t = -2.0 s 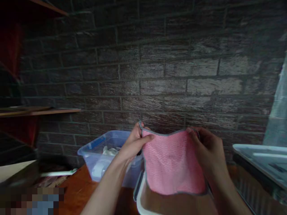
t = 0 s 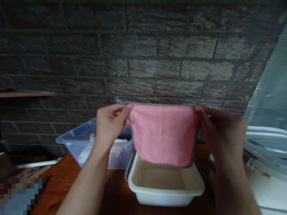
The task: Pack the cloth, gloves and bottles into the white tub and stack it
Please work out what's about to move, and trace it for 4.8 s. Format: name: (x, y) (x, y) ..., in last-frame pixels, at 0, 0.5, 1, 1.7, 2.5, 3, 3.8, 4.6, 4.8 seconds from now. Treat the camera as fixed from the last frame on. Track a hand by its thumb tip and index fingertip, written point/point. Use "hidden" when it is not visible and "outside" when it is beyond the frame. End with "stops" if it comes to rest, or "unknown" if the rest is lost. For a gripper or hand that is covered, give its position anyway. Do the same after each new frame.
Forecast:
pink cloth with grey trim: (163, 134) (166, 129) (167, 133) (167, 139) (165, 158) (171, 134) (166, 133) (167, 134) (157, 132)
left hand: (134, 106)/(134, 111) (135, 106)/(134, 111) (136, 108)/(134, 112) (133, 117)/(130, 127) (167, 145)/(172, 134) (144, 117)/(144, 119) (128, 105)/(127, 105) (129, 105)/(131, 110) (128, 106)/(128, 106)
right hand: (198, 109)/(196, 111) (199, 109)/(199, 110) (197, 110)/(197, 111) (195, 111)/(193, 113) (173, 123)/(169, 116) (202, 108)/(200, 103) (201, 106)/(198, 107) (203, 107)/(199, 108) (199, 106)/(193, 108)

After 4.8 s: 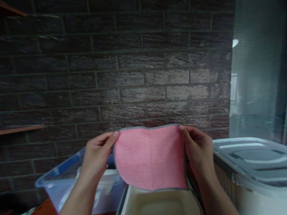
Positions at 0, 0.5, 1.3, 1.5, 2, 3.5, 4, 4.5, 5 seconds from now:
pink cloth with grey trim: (151, 158) (156, 158) (158, 154) (158, 154) (158, 159) (164, 159) (170, 177) (142, 189) (135, 175)
left hand: (123, 134)/(123, 133) (122, 133)/(122, 133) (124, 132)/(126, 136) (123, 132)/(126, 136) (123, 132)/(125, 139) (126, 137)/(127, 140) (162, 166)/(158, 172) (142, 145)/(144, 148) (125, 136)/(125, 135)
right hand: (184, 128)/(181, 129) (190, 126)/(187, 130) (189, 126)/(187, 130) stops

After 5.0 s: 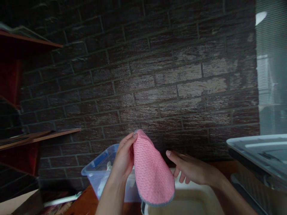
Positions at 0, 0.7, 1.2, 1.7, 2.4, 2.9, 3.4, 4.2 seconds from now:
pink cloth with grey trim: (152, 170) (153, 165) (165, 150) (168, 147) (173, 163) (180, 181) (182, 176) (182, 196)
left hand: (140, 136)/(140, 134) (131, 133)/(132, 133) (133, 132)/(129, 126) (141, 141)/(140, 135) (144, 146)/(144, 154) (157, 157)/(156, 160) (160, 163)/(159, 150) unknown
right hand: (170, 152)/(167, 164) (171, 145)/(170, 143) (184, 133)/(183, 127) (191, 136)/(190, 128) (201, 145)/(199, 149) (200, 162)/(201, 161) (200, 161)/(200, 166) (193, 174)/(192, 174)

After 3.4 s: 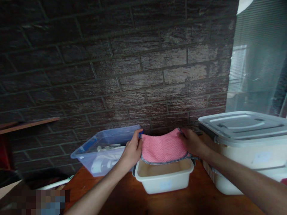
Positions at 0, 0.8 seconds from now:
pink cloth with grey trim: (163, 148) (163, 162)
right hand: (177, 136)/(177, 139) (172, 146)/(172, 146)

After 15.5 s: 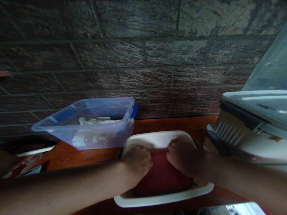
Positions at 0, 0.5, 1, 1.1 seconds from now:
right hand: (171, 162)/(172, 161) (183, 169)/(180, 170) (180, 175)/(179, 172) (172, 167)/(175, 162)

